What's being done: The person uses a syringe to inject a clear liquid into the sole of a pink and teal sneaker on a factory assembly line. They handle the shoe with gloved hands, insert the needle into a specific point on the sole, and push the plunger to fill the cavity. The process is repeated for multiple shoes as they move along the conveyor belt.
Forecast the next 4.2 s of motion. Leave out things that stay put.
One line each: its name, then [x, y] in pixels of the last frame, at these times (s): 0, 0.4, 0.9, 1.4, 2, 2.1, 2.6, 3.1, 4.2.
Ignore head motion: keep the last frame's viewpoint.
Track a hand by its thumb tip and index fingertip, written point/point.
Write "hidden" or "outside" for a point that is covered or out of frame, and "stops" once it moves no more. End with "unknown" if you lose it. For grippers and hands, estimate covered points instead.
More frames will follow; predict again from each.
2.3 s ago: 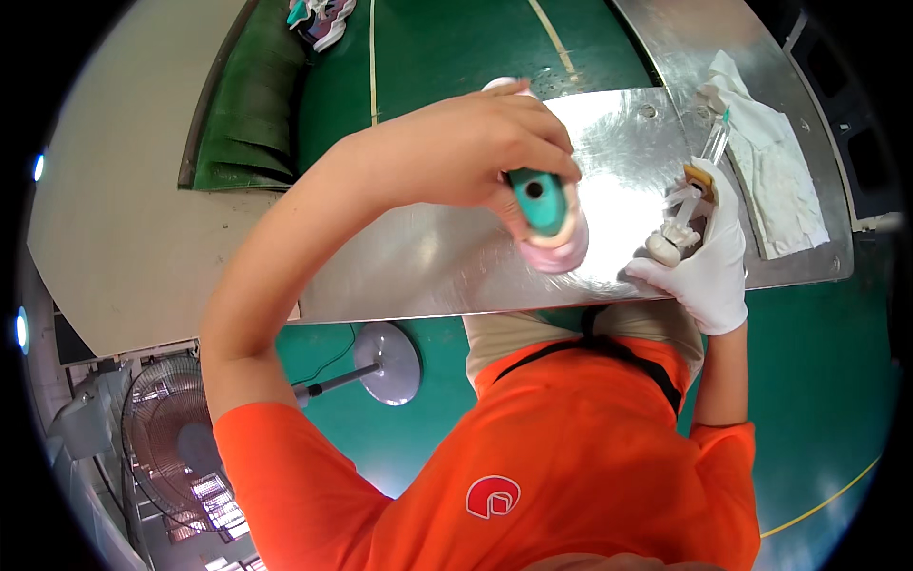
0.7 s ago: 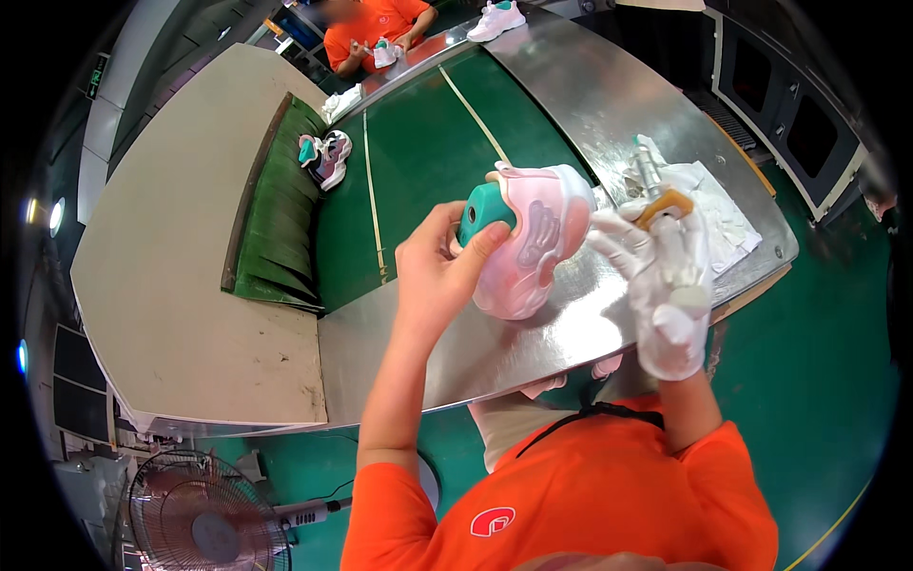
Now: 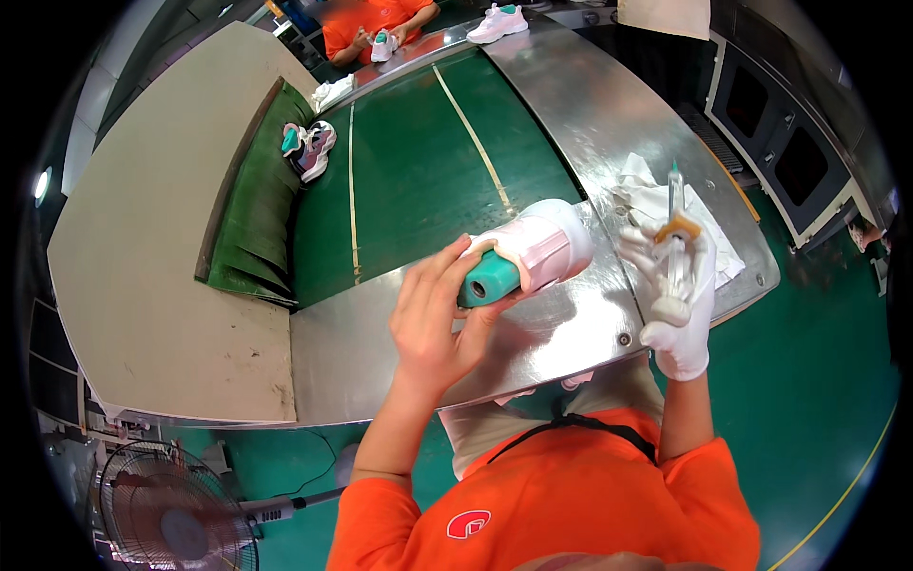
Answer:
pink sneaker with teal last: [528, 257] [537, 267] [551, 302] [547, 290] [503, 237] [493, 228] [479, 210] [511, 218] [414, 167]
clear syringe with teal needle hub: [676, 231] [671, 278] [674, 278] [685, 273] [686, 258] [685, 250] [674, 261] [593, 153] [677, 238]
left hand: [497, 288]/[476, 253] [506, 290]/[490, 254] [541, 333]/[532, 295] [522, 318]/[509, 279] [474, 239]/[446, 216] [466, 223]/[443, 206] [446, 179]/[432, 181] [491, 203]/[467, 196] [392, 180]/[383, 153]
right hand: [638, 334]/[673, 213] [641, 339]/[666, 270] [631, 344]/[671, 271] [649, 333]/[684, 265] [650, 318]/[691, 250] [652, 304]/[695, 240] [649, 305]/[677, 253] [596, 220]/[604, 138] [653, 263]/[683, 225]

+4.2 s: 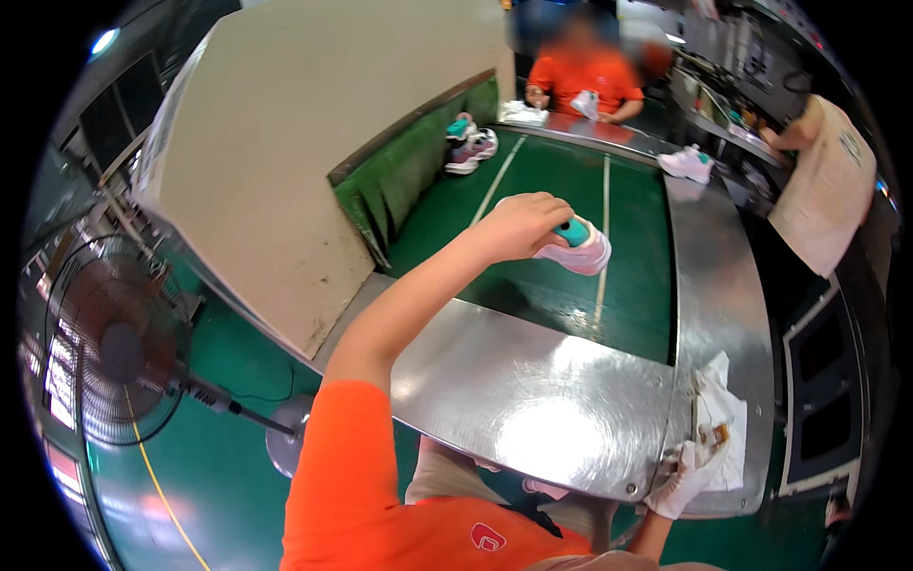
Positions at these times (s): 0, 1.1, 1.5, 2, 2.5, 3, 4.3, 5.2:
pink sneaker with teal last: [573, 243] [549, 221] [546, 209] [520, 201] [499, 212] stops
clear syringe with teal needle hub: [716, 435] [716, 429] [714, 432] [712, 428] [715, 430] [708, 425] [697, 424] [699, 433]
left hand: [558, 243]/[569, 217] [525, 268]/[534, 243] [543, 245]/[548, 220] [532, 206]/[516, 192] [380, 568]/outside [315, 494]/[280, 494] [580, 426]/[589, 441] [603, 274]/[605, 287]
right hand: [689, 443]/[725, 428] [691, 432]/[724, 421] [676, 444]/[719, 427] [678, 439]/[719, 424] [683, 440]/[718, 422] [668, 435]/[710, 420] [653, 431]/[699, 417] [650, 444]/[694, 426]

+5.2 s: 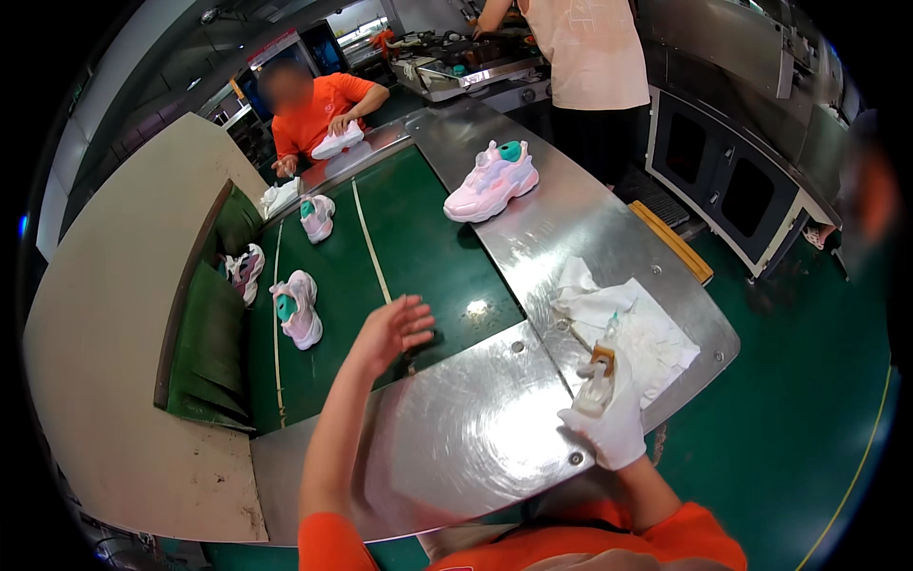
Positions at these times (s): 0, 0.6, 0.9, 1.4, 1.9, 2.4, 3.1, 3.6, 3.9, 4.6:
pink sneaker with teal last: [492, 184] [496, 187] [470, 241] outside [382, 546] [364, 522] [404, 542] [365, 541] [360, 530] [345, 494]
clear syringe with teal needle hub: [603, 360] [604, 365] [599, 358] [584, 415] [551, 477] [530, 472] [343, 295] [631, 398] [531, 470] [494, 436]
left hand: [401, 296]/[419, 300] [456, 194]/[460, 212] [471, 175]/[448, 155] [414, 480]/[408, 425] [414, 459]/[423, 410] [403, 458]/[412, 409] [467, 502]/[427, 414] [409, 471]/[411, 420] [399, 444]/[408, 398] [379, 435]/[391, 388]
right hand: [557, 414]/[595, 355] [558, 429]/[596, 369] [557, 410]/[594, 345] [578, 463]/[581, 388] [661, 491]/[559, 469] [612, 471]/[526, 470] [350, 415]/[319, 286] [614, 448]/[627, 388] [666, 544]/[545, 463] [599, 512]/[499, 432]

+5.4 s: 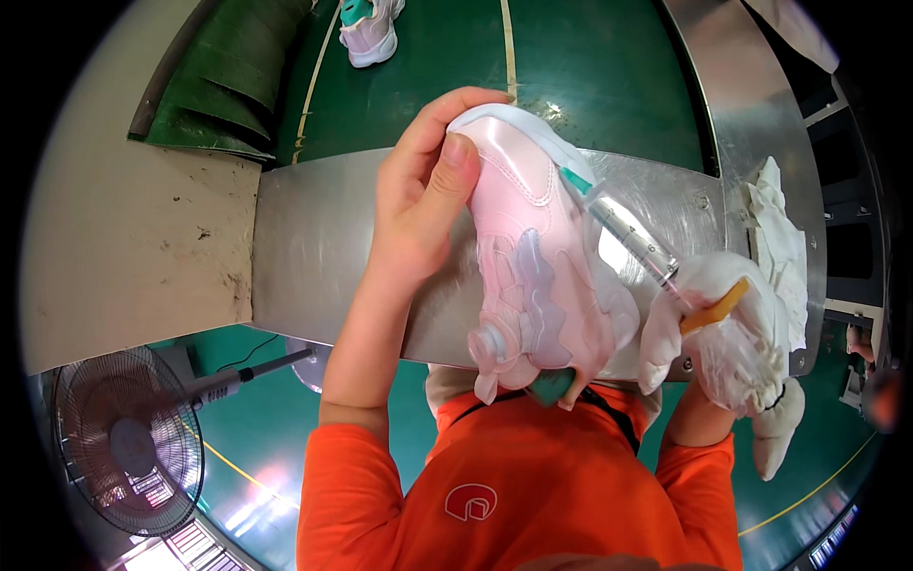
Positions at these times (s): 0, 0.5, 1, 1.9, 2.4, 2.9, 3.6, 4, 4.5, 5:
pink sneaker with teal last: [539, 257] [528, 255] [521, 266] [530, 254] [498, 259] [493, 253] [476, 259] [471, 286] [473, 318] [467, 320]
clear syringe with teal needle hub: [669, 278] [662, 291] [668, 341] [678, 360] [666, 361] [661, 354] [663, 351] [654, 355] [642, 365] [627, 366]
left hand: [466, 135]/[492, 98] [446, 126]/[475, 99] [436, 139]/[466, 99] [430, 124]/[463, 101] [410, 123]/[446, 109] [416, 124]/[443, 147] [400, 138]/[418, 162] [350, 242]/[364, 241] [366, 362]/[374, 348] [354, 366]/[354, 335]
right hand: [761, 373]/[691, 267] [751, 372]/[690, 283] [756, 417]/[709, 333] [761, 441]/[726, 363] [756, 428]/[720, 361] [739, 430]/[702, 375] [734, 429]/[700, 390] [732, 413]/[698, 388] [681, 488]/[654, 376] [652, 494]/[629, 368]

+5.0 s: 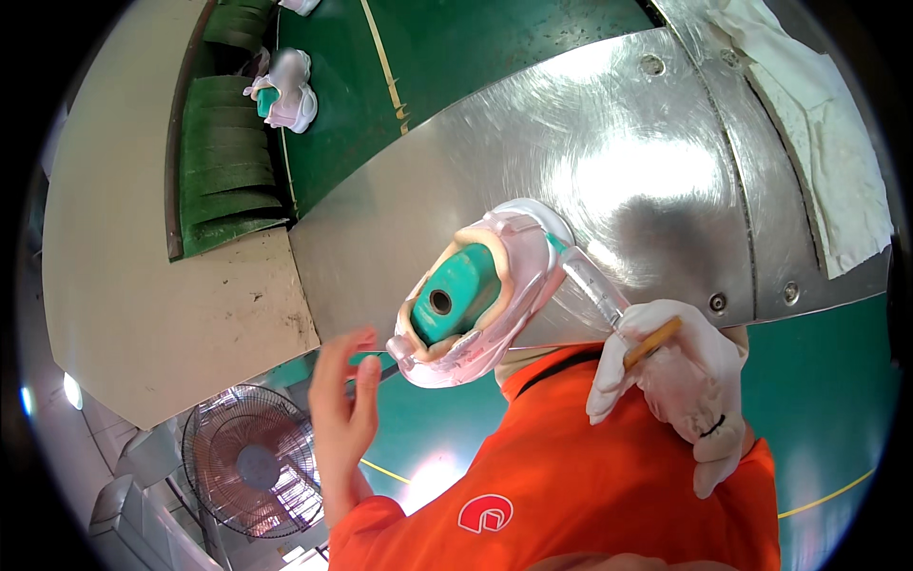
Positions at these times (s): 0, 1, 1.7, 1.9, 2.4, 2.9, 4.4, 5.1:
pink sneaker with teal last: [478, 293] [601, 258] [632, 239] [642, 236] [638, 225] [634, 222] [624, 243] [612, 242]
clear syringe with teal needle hub: [625, 317] [634, 163] [698, 159] [666, 144] [571, 152] [585, 181] [813, 266] [837, 321]
left hand: [372, 360]/[370, 333] [559, 303]/[583, 298] [585, 315]/[626, 305] [583, 309]/[628, 306] [594, 308]/[621, 290] [597, 305]/[619, 279] [589, 310]/[611, 275] [568, 323]/[594, 271]
right hand: [681, 489]/[618, 321] [778, 62]/[694, 90] [765, 7]/[728, 88] outside/[708, 88] [336, 139]/[669, 131] [222, 480]/[704, 206] unknown

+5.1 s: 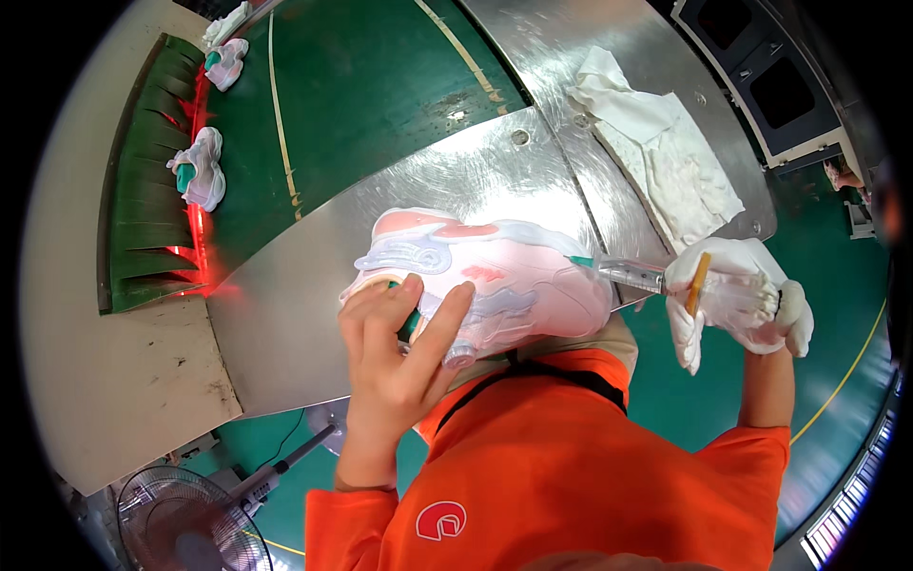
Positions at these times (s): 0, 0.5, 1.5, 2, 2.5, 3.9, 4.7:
pink sneaker with teal last: [482, 285] [482, 301] [494, 290] [511, 262] [502, 279] [506, 239] [501, 226]
clear syringe with teal needle hub: [666, 281] [682, 299] [658, 344] [617, 344] [656, 328] [652, 234] [649, 198]
left hand: [455, 347]/[465, 297] [460, 367]/[457, 326] [481, 347]/[471, 294] [480, 309]/[460, 242] [470, 339]/[456, 279] [501, 235]/[525, 192] [513, 216]/[527, 175]
right hand: [801, 356]/[681, 279] [793, 362]/[678, 292] [683, 475]/[657, 338] [599, 453]/[607, 359] [624, 415]/[645, 311] [571, 320]/[644, 224] [598, 255]/[645, 182]

